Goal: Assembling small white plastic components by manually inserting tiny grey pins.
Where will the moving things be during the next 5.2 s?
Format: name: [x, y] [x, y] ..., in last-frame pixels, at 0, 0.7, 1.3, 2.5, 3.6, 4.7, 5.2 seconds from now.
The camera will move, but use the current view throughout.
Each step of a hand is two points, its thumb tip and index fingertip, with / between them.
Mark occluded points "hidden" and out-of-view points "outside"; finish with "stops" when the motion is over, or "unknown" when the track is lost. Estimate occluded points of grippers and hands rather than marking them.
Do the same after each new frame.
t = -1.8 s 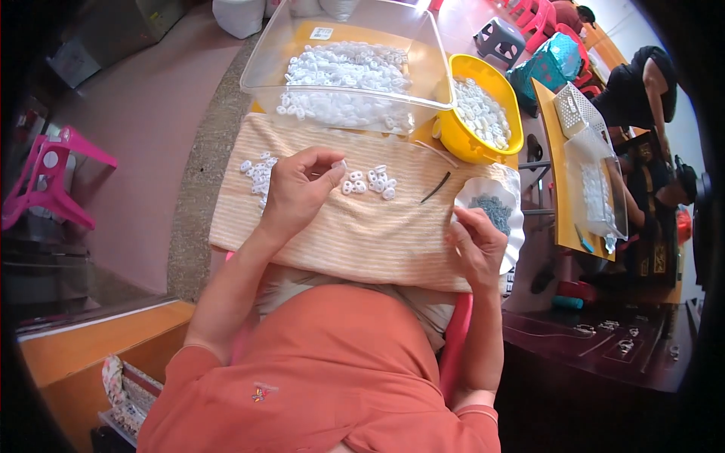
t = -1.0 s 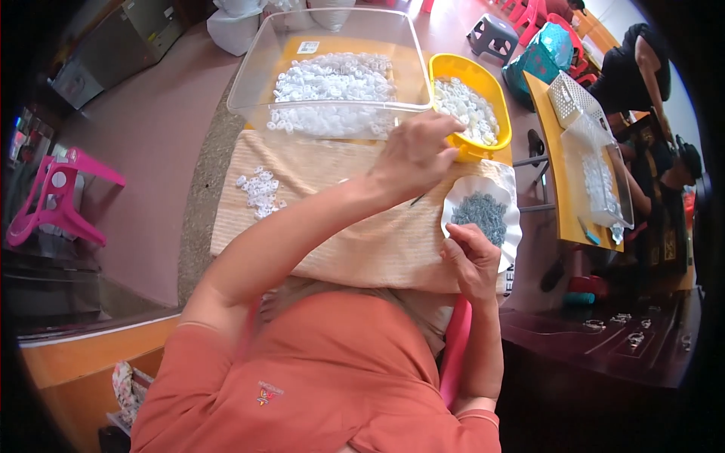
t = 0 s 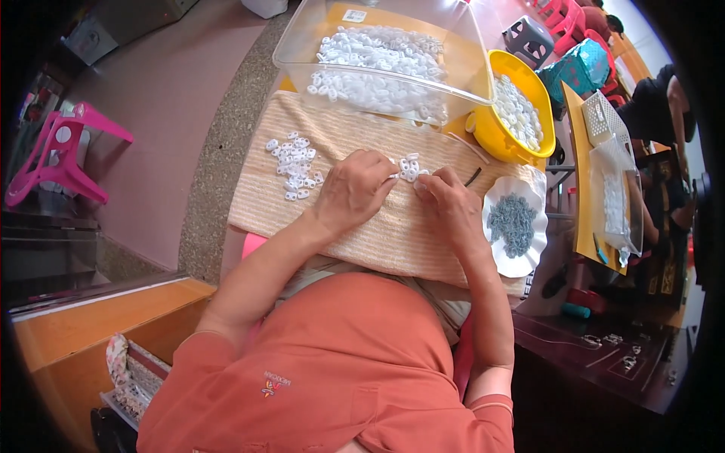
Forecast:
small white plastic insert: [395, 176] [413, 194] [408, 187] hidden [414, 207] [416, 205] [420, 204]
left hand: [392, 181]/[393, 172] [411, 198]/[412, 190] [406, 194]/[408, 188] [409, 192]/[412, 191] [411, 200]/[414, 198] [412, 201]/[415, 198] [415, 204]/[422, 197]
right hand: [426, 194]/[424, 183] [422, 201]/[421, 190] [427, 201]/[427, 186] [417, 205]/[421, 197] [462, 193]/[458, 188] [456, 188]/[455, 178] [429, 204]/[425, 198]

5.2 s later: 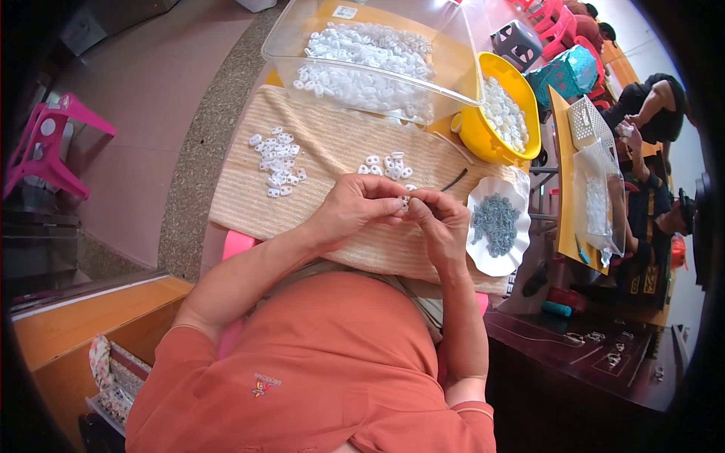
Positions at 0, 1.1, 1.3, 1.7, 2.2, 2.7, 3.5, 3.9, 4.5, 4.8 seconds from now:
right hand: [414, 202]/[409, 196] [416, 203]/[409, 199] [415, 204]/[409, 199] [411, 206]/[407, 200] [411, 209]/[407, 203] [412, 212]/[411, 208] [418, 197]/[420, 184] [416, 199]/[411, 189] stops

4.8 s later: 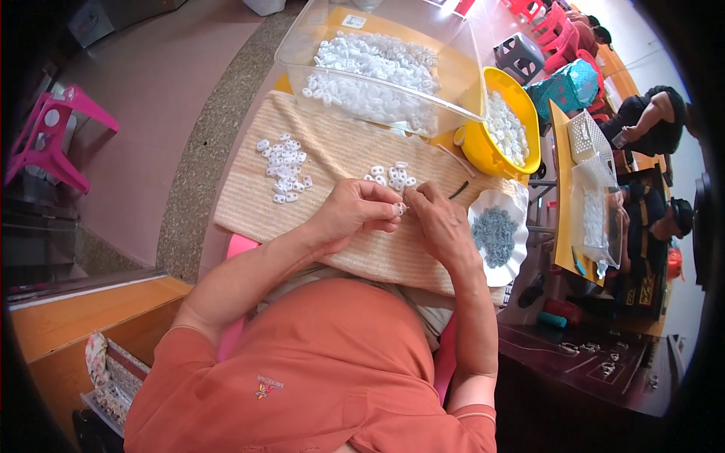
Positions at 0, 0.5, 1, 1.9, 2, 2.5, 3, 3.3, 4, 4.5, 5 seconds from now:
small white plastic insert: [401, 208] [398, 204] [398, 202] [398, 206] [398, 207] [399, 209] [405, 211] [409, 213] [410, 227] hidden hidden
white two-hole plastic shell: hidden hidden hidden [409, 204] [409, 204] [406, 208] [411, 210] [413, 212] [413, 227] hidden hidden
left hand: [396, 208]/[399, 204] [394, 204]/[398, 200] [393, 202]/[395, 198] [395, 207]/[397, 201] [395, 207]/[398, 201] [396, 209]/[399, 203] [399, 209]/[402, 207] [401, 209]/[403, 206] [406, 226]/[401, 227] [395, 188]/[392, 192] [382, 177]/[378, 178]
right hand: [421, 215]/[410, 195] [425, 211]/[423, 205] [417, 212]/[409, 193] [411, 213]/[410, 192] [411, 214]/[410, 193] [407, 216]/[405, 199] [410, 219]/[408, 198] [412, 221]/[410, 199] [407, 236]/[405, 218] [517, 160]/[525, 149] [427, 192]/[428, 180]

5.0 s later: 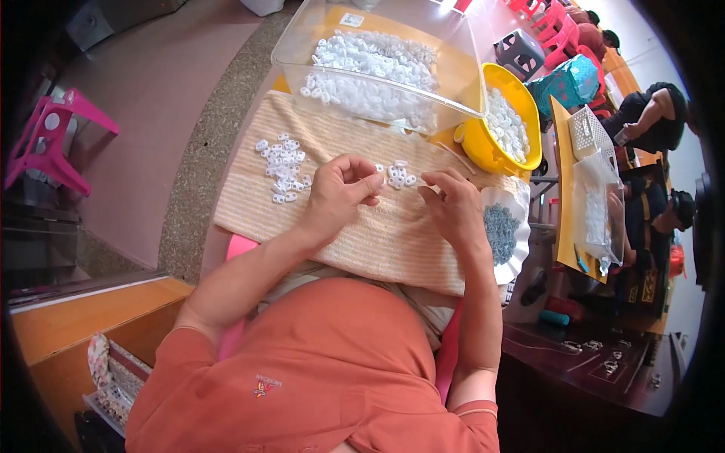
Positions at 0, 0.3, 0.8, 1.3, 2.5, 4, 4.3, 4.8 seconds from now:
small white plastic insert: hidden hidden hidden hidden hidden [321, 179] [337, 190] [397, 219]
left hand: [381, 176]/[377, 177] [380, 183]/[375, 177] [349, 178]/[347, 168] [304, 179]/[296, 173] [305, 183]/[300, 179] [319, 182]/[314, 179] [335, 195]/[331, 191] [390, 214]/[392, 209]
right hand: [426, 190]/[427, 178] [423, 193]/[421, 179] [442, 214]/[444, 203] [476, 228]/[479, 221] [471, 261]/[477, 255] [465, 261]/[468, 257] [468, 265]/[471, 260] [485, 257]/[487, 251]

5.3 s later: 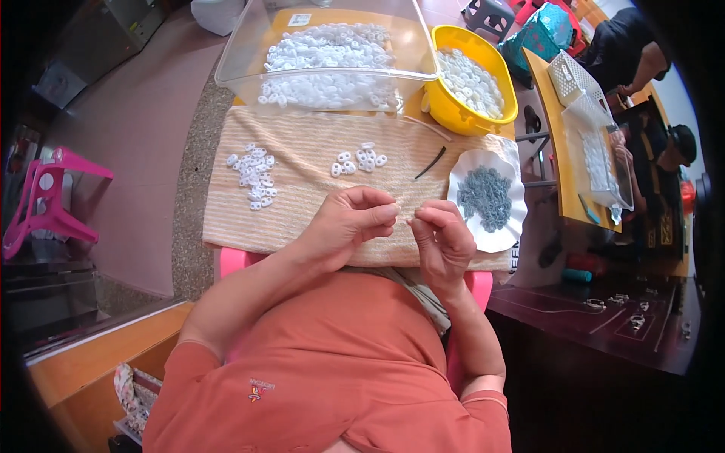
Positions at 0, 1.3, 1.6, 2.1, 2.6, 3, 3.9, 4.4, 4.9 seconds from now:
small white plastic insert: [397, 206] [393, 212] [392, 211] [393, 209] [391, 212] [389, 211] [387, 210] [385, 207] [380, 202]
white two-hole plastic shell: [381, 161] [381, 161] [381, 161] [381, 161] [381, 161] [381, 161] [381, 161] [380, 159] [400, 175]
left hand: [388, 207]/[390, 204] [389, 214]/[393, 207] [388, 213]/[391, 206] [387, 211]/[388, 205] [386, 214]/[388, 206] [386, 216]/[389, 208] [382, 212]/[383, 203] [380, 208]/[380, 200] [376, 201]/[376, 197]
right hand: [416, 220]/[419, 212] [407, 211]/[399, 207] [407, 212]/[399, 208] [406, 211]/[399, 206] [401, 213]/[395, 211] [400, 213]/[396, 210] [402, 183]/[402, 177] [390, 164]/[388, 155] [404, 179]/[403, 172]

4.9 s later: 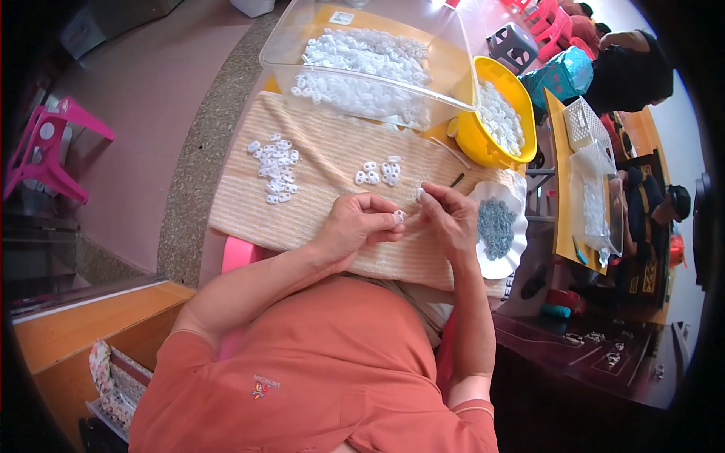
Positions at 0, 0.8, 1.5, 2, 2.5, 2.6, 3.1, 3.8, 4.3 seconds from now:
small white plastic insert: [399, 216] [399, 217] [400, 219] [402, 219] [404, 219] [404, 219] [408, 222] [412, 231] [418, 224]
white two-hole plastic shell: [420, 194] [410, 213] [413, 216] [415, 215] [410, 218] [411, 218] [413, 222] [414, 232] [422, 223]
right hand: [423, 198]/[422, 190] [419, 215]/[414, 208] [414, 224]/[413, 206] [414, 223]/[414, 207] [410, 227]/[409, 208] [411, 227]/[410, 208] [413, 230]/[410, 212] [408, 242]/[409, 222] [413, 229]/[419, 222]

